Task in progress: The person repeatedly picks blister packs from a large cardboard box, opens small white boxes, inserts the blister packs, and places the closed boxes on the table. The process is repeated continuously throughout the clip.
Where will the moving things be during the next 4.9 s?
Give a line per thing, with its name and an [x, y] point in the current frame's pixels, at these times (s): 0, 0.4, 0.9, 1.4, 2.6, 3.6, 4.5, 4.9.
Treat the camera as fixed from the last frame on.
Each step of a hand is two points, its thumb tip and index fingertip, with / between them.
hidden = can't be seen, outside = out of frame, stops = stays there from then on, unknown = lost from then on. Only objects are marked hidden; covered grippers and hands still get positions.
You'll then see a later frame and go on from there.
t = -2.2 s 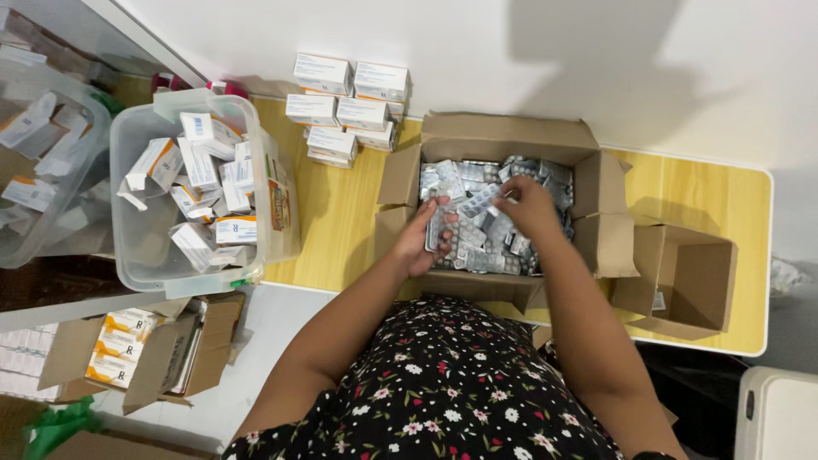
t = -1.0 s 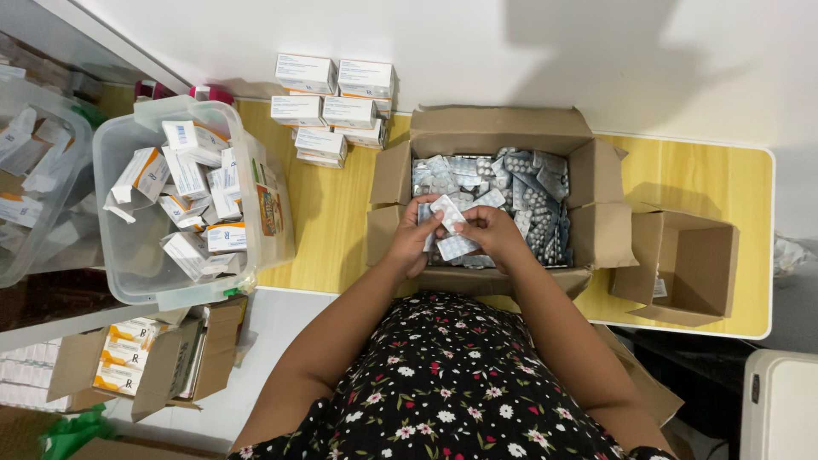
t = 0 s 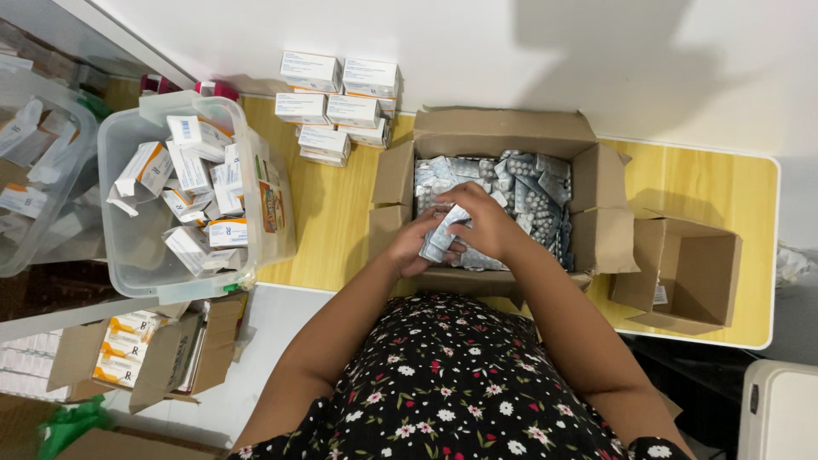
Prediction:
stack of silver blister packs: [442, 238] [436, 227] [434, 225] [433, 222] [430, 220] [433, 226] [456, 238] [456, 243]
left hand: [441, 215]/[454, 210] [442, 218]/[439, 201] [440, 209]/[439, 197] [443, 213]/[439, 202] [443, 212]/[437, 195] [445, 211]/[444, 206] [462, 229]/[458, 197] [467, 233]/[469, 216]
right hand: [451, 235]/[436, 201] [462, 238]/[468, 216] [438, 249]/[445, 232] [474, 223]/[478, 219] [490, 225]/[484, 197] [476, 239]/[489, 221] [443, 268]/[467, 207] [699, 224]/[713, 226]

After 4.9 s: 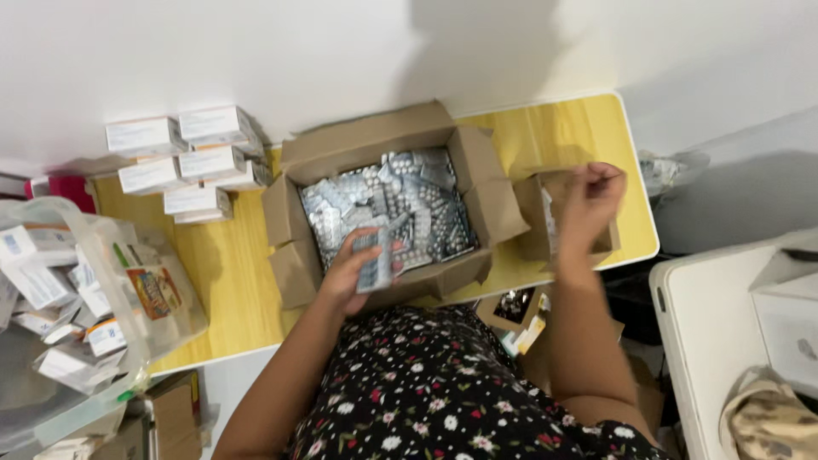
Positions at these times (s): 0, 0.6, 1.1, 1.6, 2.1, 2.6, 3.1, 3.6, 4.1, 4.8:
stack of silver blister packs: [373, 259] [364, 262] [361, 267] [341, 268] [327, 266] [361, 260] [384, 236] [348, 268] [383, 253] [391, 247]
white and orange medicine box: [41, 321] [41, 321] [41, 321] [41, 321] [41, 321] [31, 313] [18, 304] [303, 244] [349, 228] [358, 224]
folded white leaflet: hidden [554, 207] [393, 256] hidden hidden hidden hidden hidden hidden hidden
left hand: [378, 248]/[378, 229] [368, 252]/[364, 224] [365, 256]/[366, 223] [359, 281]/[302, 231] [346, 276]/[266, 245] [85, 315]/[66, 285] [25, 312]/outside [298, 238]/[293, 234] [335, 233]/[336, 206] [358, 235]/[348, 213]
right hand: [579, 168]/[592, 167] [568, 193]/[570, 192] [396, 249]/[397, 237] [342, 271]/[328, 241] [315, 271]/[308, 262] [344, 255]/[343, 248] [371, 220]/[369, 212] [339, 285]/[319, 239] [375, 259]/[357, 238] [381, 255]/[368, 206]

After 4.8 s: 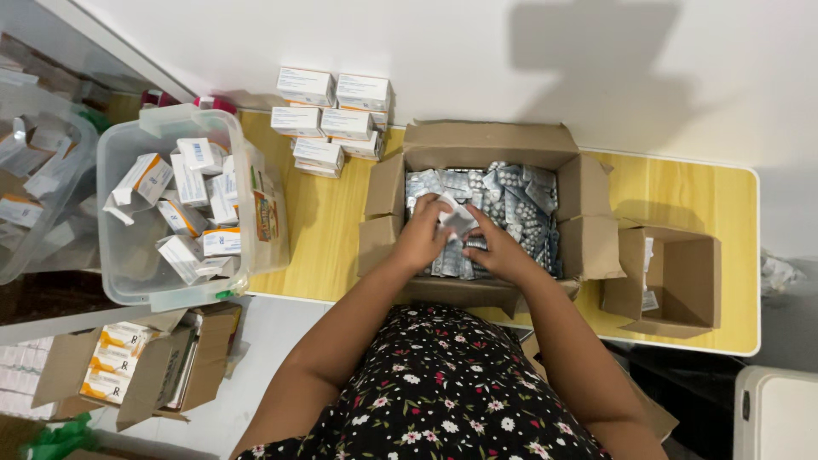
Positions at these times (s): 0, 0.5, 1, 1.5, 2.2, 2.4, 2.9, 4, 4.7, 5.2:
stack of silver blister packs: [476, 250] [479, 252] [492, 211] [502, 225] [506, 239] [491, 232] [485, 223] hidden hidden hidden
white and orange medicine box: [454, 218] [456, 224] [485, 260] [478, 265] [480, 273] [481, 258] [482, 251] [454, 242] [347, 179] [355, 183]
left hand: [449, 229]/[449, 206] [463, 244]/[456, 212] [481, 264]/[475, 240] [476, 270]/[471, 251] [480, 277]/[479, 241] [483, 261]/[480, 230] [478, 246]/[449, 220] [453, 247]/[419, 185] [337, 180]/[322, 178] [346, 185]/[333, 190]
right hand: [463, 255]/[468, 206] [465, 246]/[465, 208] [501, 200]/[504, 191] [508, 216]/[509, 199] [493, 240]/[487, 214] [526, 249]/[479, 202] [532, 215]/[528, 195] [480, 227]/[466, 208] [484, 408]/[427, 378] [459, 346]/[427, 321]

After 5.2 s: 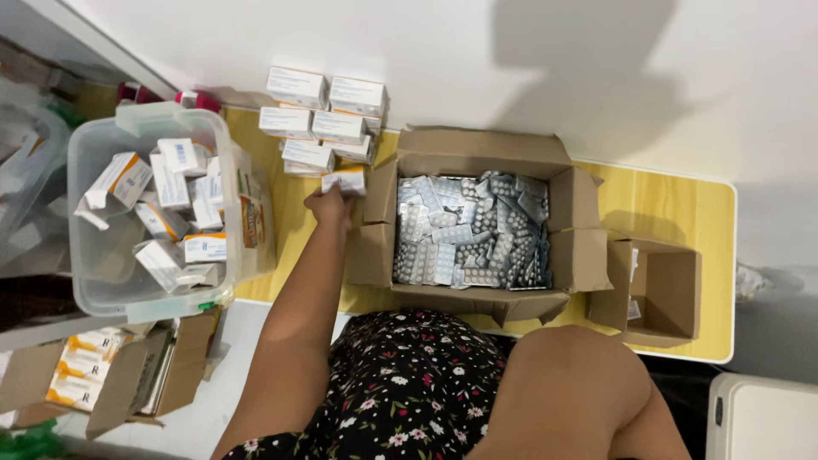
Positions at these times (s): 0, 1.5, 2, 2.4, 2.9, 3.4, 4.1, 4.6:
stack of silver blister packs: hidden [431, 219] [393, 229] [399, 230] [407, 230] [408, 235] [412, 229] [408, 236]
left hand: [335, 183]/[320, 188] [439, 234]/[419, 195] [398, 215]/[395, 201] [411, 219]/[406, 204] [409, 216]/[410, 197] [412, 217]/[407, 198] [417, 221]/[415, 204] [412, 232]/[411, 216]
right hand: [477, 375]/[445, 351] [446, 234]/[447, 216] [426, 261]/[434, 229] [457, 224]/[470, 224] [440, 245]/[441, 227] [419, 240]/[417, 224] [430, 241]/[436, 232] [433, 233]/[436, 207]

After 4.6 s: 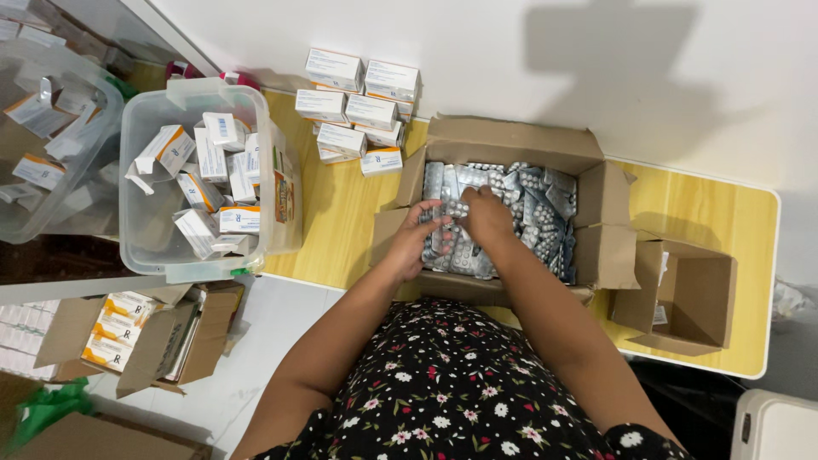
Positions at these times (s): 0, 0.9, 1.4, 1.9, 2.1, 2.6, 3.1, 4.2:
stack of silver blister packs: [435, 225] [436, 220] [439, 225] [438, 230] [443, 232] [442, 228] [443, 238] [459, 240]
left hand: [439, 221]/[438, 205] [452, 221]/[443, 203] [450, 227]/[445, 203] [446, 207]/[445, 196] [451, 228]/[448, 198] [458, 221]/[456, 202] [453, 221]/[452, 206] [464, 230]/[459, 202]
right hand: [460, 225]/[464, 200] [479, 215]/[483, 211] [454, 242]/[468, 211] [454, 234]/[457, 225] [470, 228]/[470, 222] [469, 218]/[481, 208] [498, 236]/[498, 227] [691, 243]/[695, 246]

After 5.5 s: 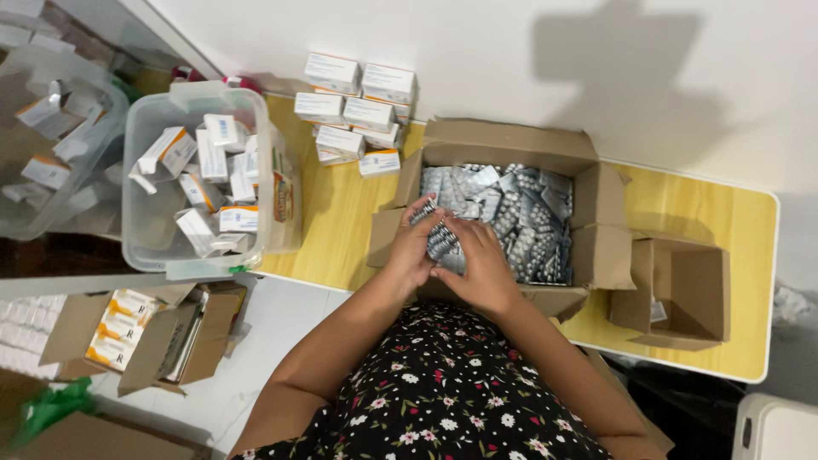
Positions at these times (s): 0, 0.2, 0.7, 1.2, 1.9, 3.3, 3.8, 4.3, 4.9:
stack of silver blister packs: [440, 238] [431, 234] [423, 211] [482, 222] [503, 227] [495, 249] [501, 260] [497, 245] [483, 246]
white and orange medicine box: [167, 152] [167, 152] [167, 152] [177, 135] [459, 232] [466, 249] stops
left hand: [442, 212]/[434, 195] [428, 208]/[420, 198] [378, 205]/[340, 181] [167, 158]/[163, 152] [460, 237]/[466, 230] [472, 265]/[471, 227] [472, 272]/[477, 231] [474, 267]/[478, 235] [472, 262]/[479, 229]
right hand: [437, 272]/[449, 220] [432, 258]/[435, 217] [422, 229]/[431, 198] [479, 238]/[493, 215] [520, 240]/[504, 216] [500, 249]/[505, 241] [506, 267]/[504, 251] [501, 248]/[507, 235] [478, 247]/[495, 223]

